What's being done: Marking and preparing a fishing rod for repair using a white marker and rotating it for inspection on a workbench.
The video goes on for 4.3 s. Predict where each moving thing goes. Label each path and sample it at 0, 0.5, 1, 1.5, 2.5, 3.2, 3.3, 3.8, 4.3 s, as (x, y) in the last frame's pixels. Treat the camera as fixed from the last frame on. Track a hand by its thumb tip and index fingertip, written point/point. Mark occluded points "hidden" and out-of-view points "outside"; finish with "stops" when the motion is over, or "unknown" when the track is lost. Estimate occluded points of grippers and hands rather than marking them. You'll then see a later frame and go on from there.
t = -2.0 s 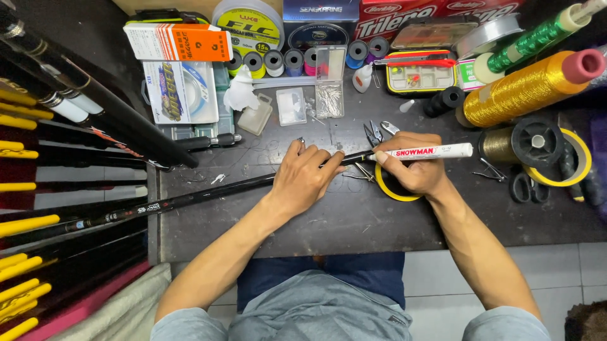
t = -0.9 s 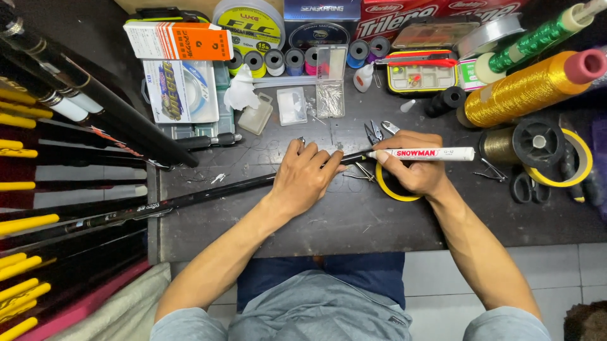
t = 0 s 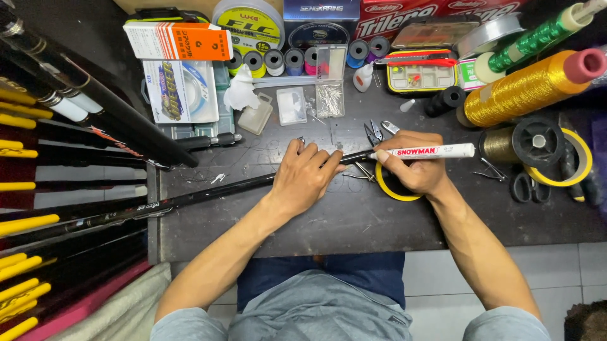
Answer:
white Snowman marker: (424, 152) (424, 151) (425, 152) (423, 152) (420, 153) (425, 153) (430, 154) (484, 150) (454, 180)
right hand: (377, 152)/(377, 156) (379, 152)/(378, 157) (378, 151)/(377, 153) (378, 149)/(376, 151) (376, 153)/(374, 157) (378, 154)/(375, 155) (382, 150)/(379, 149) (446, 129)/(443, 115) (437, 156)/(445, 142)

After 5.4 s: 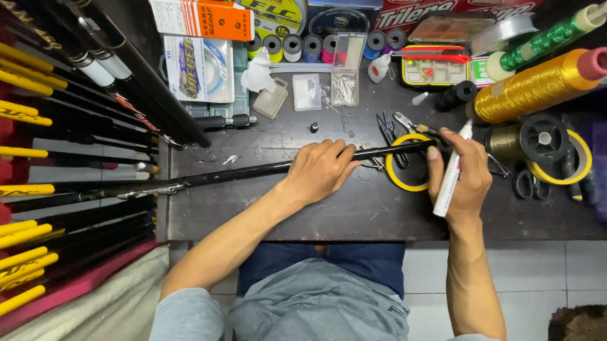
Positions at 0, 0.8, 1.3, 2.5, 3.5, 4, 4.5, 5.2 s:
black fishing rod with silver reel seat: (245, 172) (238, 174) (222, 178) (244, 184) (295, 202) (304, 204) (305, 205) (310, 205)
white Snowman marker: (453, 170) (365, 167) (324, 174) (325, 193) (405, 225) (412, 228) (412, 227) (417, 227)
black rod with yellow and blue handle: (144, 169) (144, 169) (144, 169) (127, 166) (27, 172) outside outside (28, 170)
left hand: (357, 163)/(352, 150) (337, 169)/(334, 163) (200, 160)/(194, 156) (144, 162)/(134, 162) outside outside outside outside
right hand: (431, 147)/(442, 133) (345, 162)/(342, 147) (301, 172)/(297, 159) (311, 182)/(307, 178) (390, 203)/(382, 202) (394, 210)/(390, 208) (390, 211)/(390, 208) (395, 212)/(393, 209)

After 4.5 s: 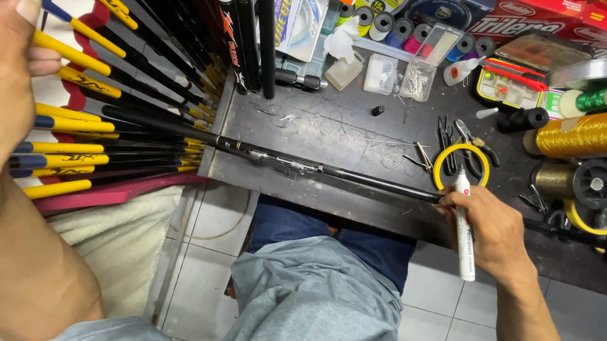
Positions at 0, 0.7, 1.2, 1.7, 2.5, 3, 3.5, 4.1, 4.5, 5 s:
black fishing rod with silver reel seat: (358, 179) (362, 180) (368, 184) (383, 192) (391, 198) stops
white Snowman marker: (465, 225) (469, 227) (477, 233) (504, 250) (512, 258) (514, 257) stops
black rod with yellow and blue handle: (80, 58) (95, 67) (97, 63) (97, 62) (98, 61) (96, 66) (95, 71) (94, 75) stops
left hand: (21, 11)/(38, 12) (59, 35)/(67, 35) (68, 35)/(52, 31) (68, 31)/(68, 27) (70, 30)/(64, 24) (80, 41)/(72, 43) unknown
right hand: (444, 205)/(448, 202) (449, 208)/(450, 204) (454, 213)/(459, 210) (480, 227)/(484, 225) (484, 233)/(492, 231) (485, 235)/(494, 231) stops

